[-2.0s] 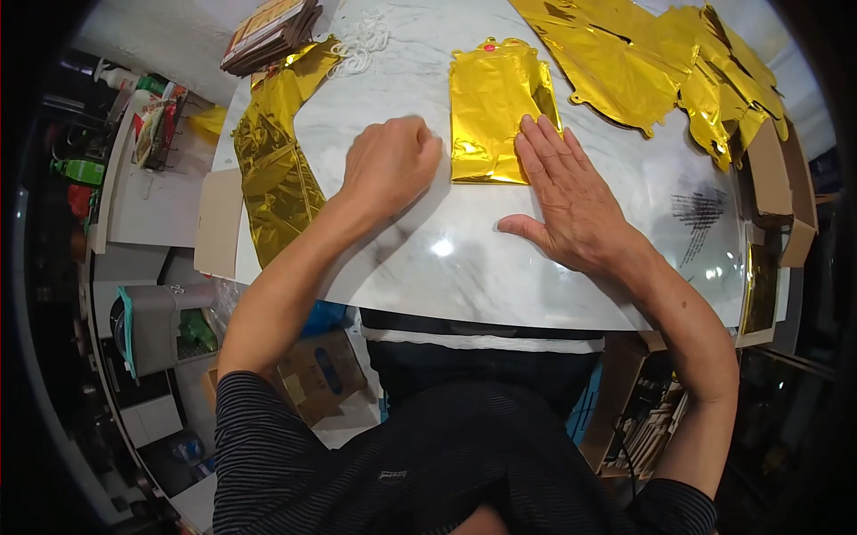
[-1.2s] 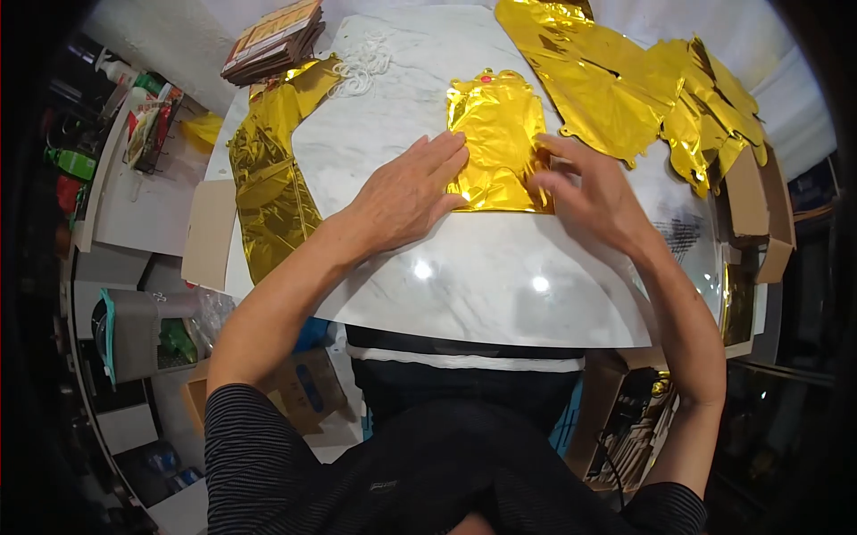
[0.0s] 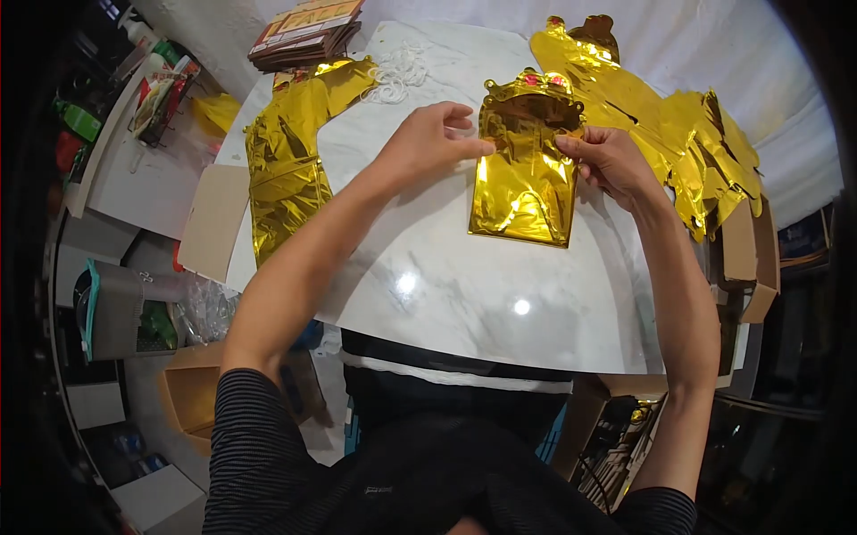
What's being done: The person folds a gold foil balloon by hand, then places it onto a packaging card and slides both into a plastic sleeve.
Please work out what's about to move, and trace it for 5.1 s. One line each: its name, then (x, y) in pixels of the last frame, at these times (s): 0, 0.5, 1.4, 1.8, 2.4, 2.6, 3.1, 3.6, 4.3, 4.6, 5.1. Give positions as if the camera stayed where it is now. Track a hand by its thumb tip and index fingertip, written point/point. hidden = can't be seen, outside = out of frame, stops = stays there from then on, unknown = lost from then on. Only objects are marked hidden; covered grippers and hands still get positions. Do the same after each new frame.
folded gold foil balloon: (526, 163) (530, 163) (499, 316) (498, 314) (504, 299) (508, 285) stops
left hand: (488, 151)/(468, 114) (505, 128)/(500, 137) (441, 340)/(465, 331) (438, 334)/(462, 330) (440, 329)/(461, 324) (443, 316)/(455, 303) (464, 300)/(459, 253) (463, 300)/(463, 250) (500, 393)/(519, 325) (502, 391)/(519, 312) (496, 387)/(519, 316)
right hand: (558, 138)/(570, 154) (568, 134)/(578, 151) (545, 357)/(534, 348) (547, 355)/(540, 347) (554, 347)/(550, 339) (555, 329)/(556, 325) (548, 307)/(557, 318) (542, 303)/(556, 308) (545, 299)/(562, 307) (545, 300)/(562, 308) (569, 299)/(576, 298)

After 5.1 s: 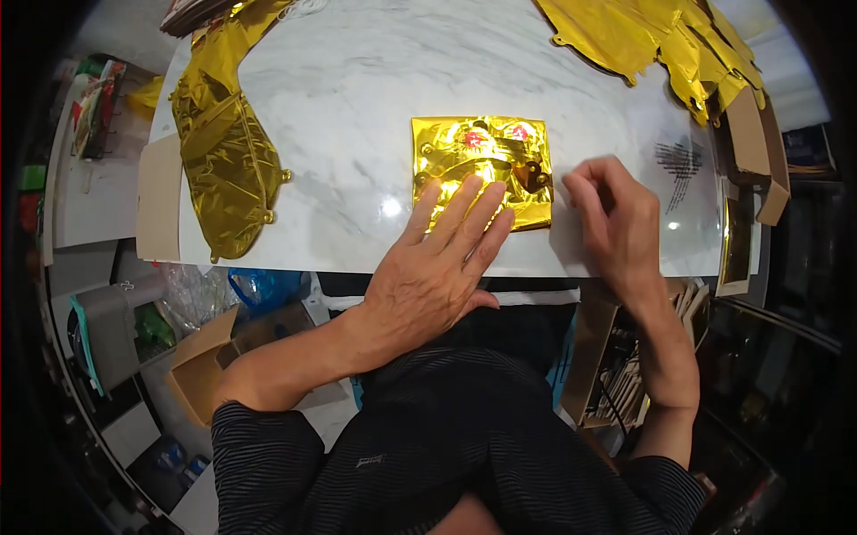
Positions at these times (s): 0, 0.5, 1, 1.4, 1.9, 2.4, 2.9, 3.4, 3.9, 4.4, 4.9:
left hand: (490, 309)/(504, 216) (492, 304)/(510, 216) (503, 298)/(514, 212) (494, 298)/(513, 213) (498, 310)/(538, 193) (486, 299)/(531, 179) (485, 296)/(537, 181) unknown
right hand: (564, 188)/(573, 186) (578, 235)/(575, 201) (516, 280)/(533, 220) unknown

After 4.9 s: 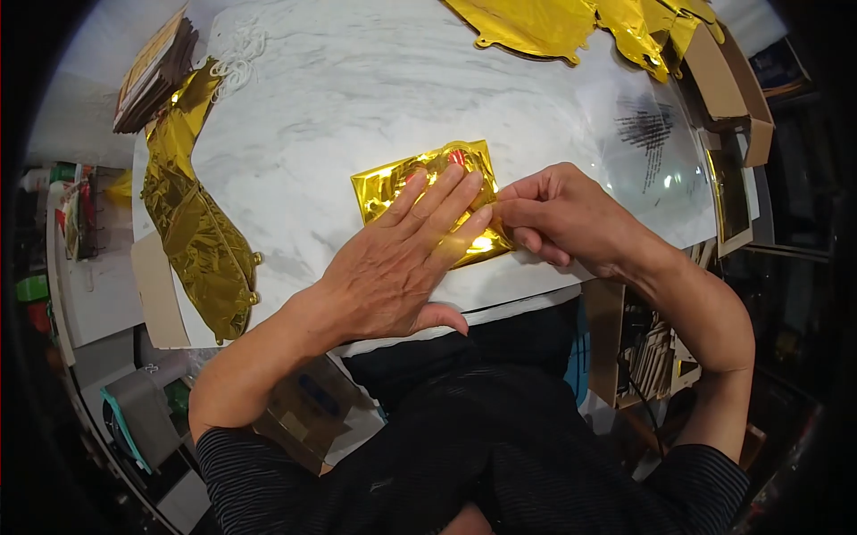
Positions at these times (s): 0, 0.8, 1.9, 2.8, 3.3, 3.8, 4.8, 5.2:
folded gold foil balloon: (433, 207) (429, 209) (431, 212) (428, 213) (427, 214) (427, 215) (446, 251) (477, 274)
left hand: (466, 333)/(484, 206) (468, 333)/(486, 208) (466, 335)/(490, 209) (470, 332)/(494, 213) (465, 332)/(484, 215) (466, 325)/(487, 218) (408, 255)/(419, 253) (440, 267)/(455, 261)
right hand: (498, 211)/(509, 238) (506, 220)/(503, 242) (510, 205)/(527, 217) (537, 266)/(505, 229) (516, 280)/(485, 244) (505, 280)/(475, 251) (585, 266)/(550, 145) (498, 280)/(470, 260)

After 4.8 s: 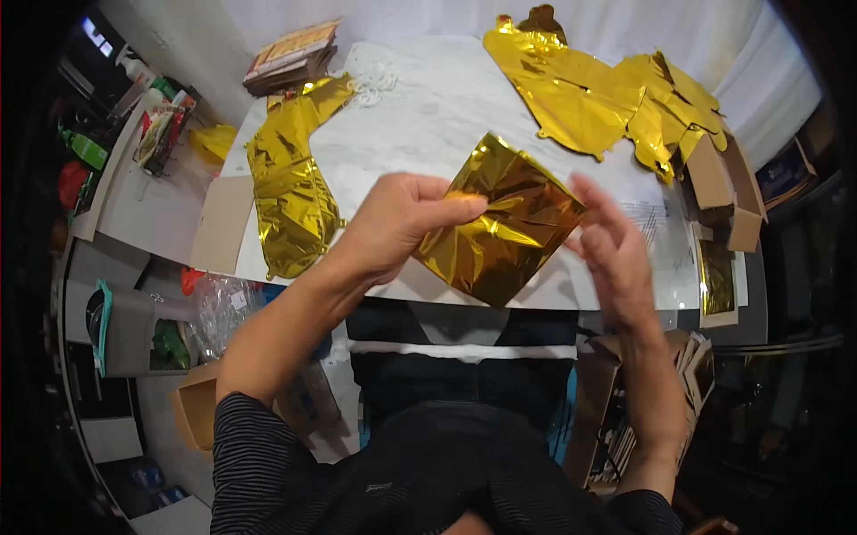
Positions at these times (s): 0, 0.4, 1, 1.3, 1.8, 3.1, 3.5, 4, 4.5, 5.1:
folded gold foil balloon: (499, 219) (509, 257) (511, 275) (509, 284) (498, 271) (492, 257) (584, 219) (609, 230) (588, 232) (585, 235)
brown packaging card: (221, 225) (221, 225) (221, 225) (221, 225) (221, 225) (203, 214) (305, 164) (472, 215) stops
left hand: (482, 210)/(482, 222) (490, 239)/(496, 249) (482, 288)/(480, 285) (480, 296)/(477, 292) (412, 283)/(420, 268) (169, 213)/(166, 213) (251, 137)/(259, 142) (406, 119)/(405, 116) (331, 90)/(326, 92) (372, 136)/(361, 138)
right hand: (571, 229)/(564, 187) (521, 260)/(505, 253) (530, 276)/(519, 269) (522, 285)/(518, 270) (511, 284)/(516, 261) (507, 263)/(511, 241) (597, 235)/(600, 207) (621, 247)/(629, 223) (599, 245)/(610, 221) (597, 249)/(609, 219)

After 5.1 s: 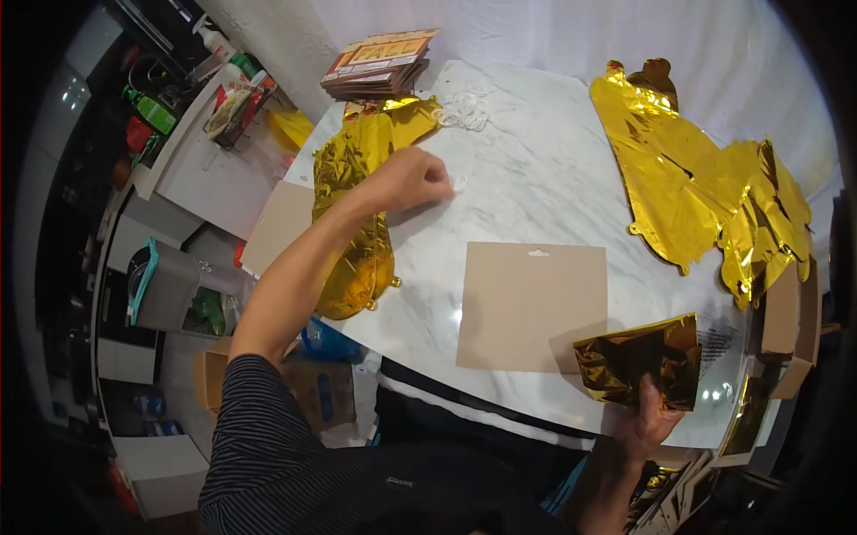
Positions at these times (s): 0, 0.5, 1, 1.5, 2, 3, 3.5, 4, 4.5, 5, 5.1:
folded gold foil balloon: (640, 364) (640, 360) (639, 357) (643, 359) (660, 350) (576, 337) (579, 343) (574, 350) (576, 388) (585, 424) (587, 428)
brown packaging card: (533, 308) (533, 308) (533, 308) (553, 306) (555, 312) (565, 324) (568, 323) (568, 333) (579, 367) (586, 403) (588, 407)
small white string bundle: (459, 185) (457, 190) (486, 285) (562, 309) (565, 308) hidden hidden hidden hidden hidden hidden
left hand: (448, 189)/(435, 186) (443, 204)/(432, 188) (462, 279)/(461, 273) (537, 312)/(554, 300) (537, 267)/(526, 232) (544, 328)/(549, 305) (566, 340)/(565, 317) (557, 346)/(561, 324) (565, 382)/(571, 357) (576, 421)/(582, 394) (579, 425)/(585, 398)
right hand: (645, 383)/(670, 354) (646, 379)/(667, 354) (645, 374)/(665, 350) (644, 378)/(663, 354) (671, 363)/(680, 338) (582, 336)/(586, 329) (587, 345)/(589, 329) (618, 377)/(620, 382) (619, 397)/(600, 393) (588, 439)/(597, 415) (589, 443)/(599, 420)

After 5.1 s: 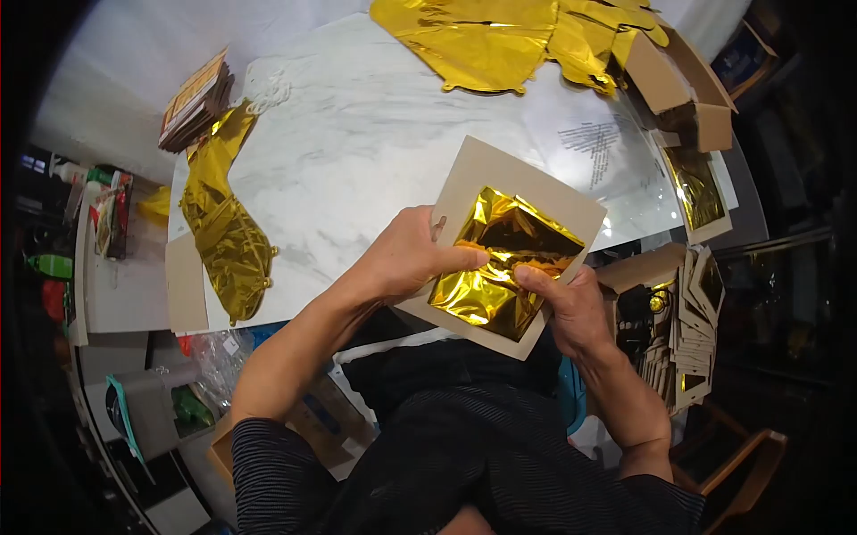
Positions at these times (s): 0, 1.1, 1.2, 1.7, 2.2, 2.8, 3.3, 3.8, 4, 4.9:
folded gold foil balloon: (505, 263) (729, 257) (727, 258) (722, 256) (715, 259) (706, 240) (672, 234) (641, 242) (605, 262) (510, 259)
brown packaging card: (499, 249) (727, 247) (725, 248) (719, 247) (713, 249) (703, 229) (664, 222) (633, 228) (597, 248) (509, 252)
clear plastic sleeve: (601, 166) (625, 167) (625, 166) (618, 167) (624, 164) (462, 190) (431, 200) (425, 204) (427, 205) (415, 226)
left hand: (486, 260)/(482, 238) (616, 202)/(621, 188) (617, 208)/(628, 188) (601, 210)/(610, 186) (585, 176)/(606, 173) (433, 217)/(437, 199) (457, 222)/(456, 215) (442, 222)/(442, 217) (441, 224)/(441, 220) (450, 203)/(442, 200)
right hand: (519, 276)/(517, 252) (733, 275)/(731, 260) (731, 276)/(730, 260) (725, 275)/(723, 260) (718, 276)/(716, 261) (711, 258)/(705, 242) (684, 256)/(679, 236) (653, 262)/(653, 240) (618, 278)/(624, 254) (525, 267)/(525, 255)

